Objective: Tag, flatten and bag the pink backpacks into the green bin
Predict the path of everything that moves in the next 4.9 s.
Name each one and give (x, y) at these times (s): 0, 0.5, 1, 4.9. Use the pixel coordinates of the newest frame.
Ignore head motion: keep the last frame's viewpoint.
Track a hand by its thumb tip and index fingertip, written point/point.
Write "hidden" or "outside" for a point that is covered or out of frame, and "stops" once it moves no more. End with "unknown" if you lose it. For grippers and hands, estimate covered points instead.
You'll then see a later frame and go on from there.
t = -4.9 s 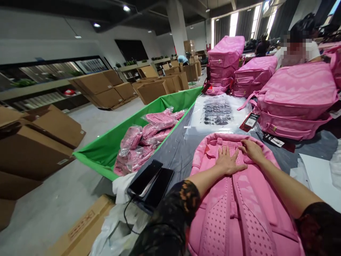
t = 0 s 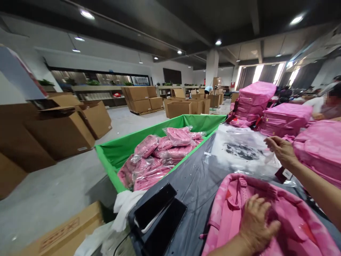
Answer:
pink backpack: (264, 231) outside outside outside
clear plastic bag: (242, 149) (262, 174) (242, 180) outside
left hand: (278, 224)/(271, 205) (261, 205)/(257, 216) (244, 218)/(242, 194) outside
right hand: (265, 138)/(263, 142) (264, 210)/(265, 214) (247, 208)/(247, 198) outside

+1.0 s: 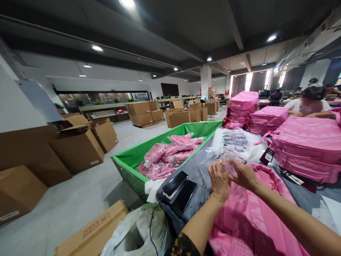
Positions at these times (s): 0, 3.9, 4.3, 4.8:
pink backpack: (255, 217) (256, 196) (249, 180) (249, 180)
clear plastic bag: (226, 155) (255, 199) (251, 197) (248, 198)
left hand: (229, 176)/(226, 163) (227, 212)/(223, 216) (206, 214)/(211, 230) (266, 255)/(266, 255)
right hand: (230, 170)/(231, 166) (292, 235)/(289, 240) outside (289, 254)/(288, 253)

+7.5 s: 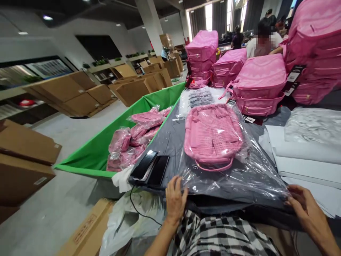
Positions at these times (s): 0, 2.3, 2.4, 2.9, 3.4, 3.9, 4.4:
clear plastic bag: (217, 148) (218, 149) (218, 149) (215, 143) (218, 143) (217, 140) (211, 141)
left hand: (183, 186)/(182, 179) (173, 197)/(181, 193) (173, 194)/(181, 189) (177, 162)/(178, 166) (209, 168)/(205, 170) (208, 159)/(203, 163) (207, 159)/(200, 166)

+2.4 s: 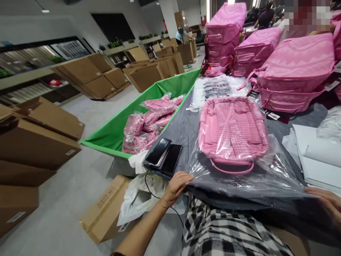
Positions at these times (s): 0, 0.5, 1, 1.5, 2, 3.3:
clear plastic bag: (235, 144) (235, 138) (237, 138) (236, 136) (230, 135) (235, 137)
left hand: (187, 183)/(193, 179) (192, 153)/(191, 157) (225, 164)/(221, 165) (224, 154)/(219, 157) (225, 154)/(215, 160) (222, 154)/(218, 158)
right hand: (313, 198)/(307, 196) (296, 158)/(294, 162) (302, 159)/(297, 161) (289, 156)/(288, 159) unknown

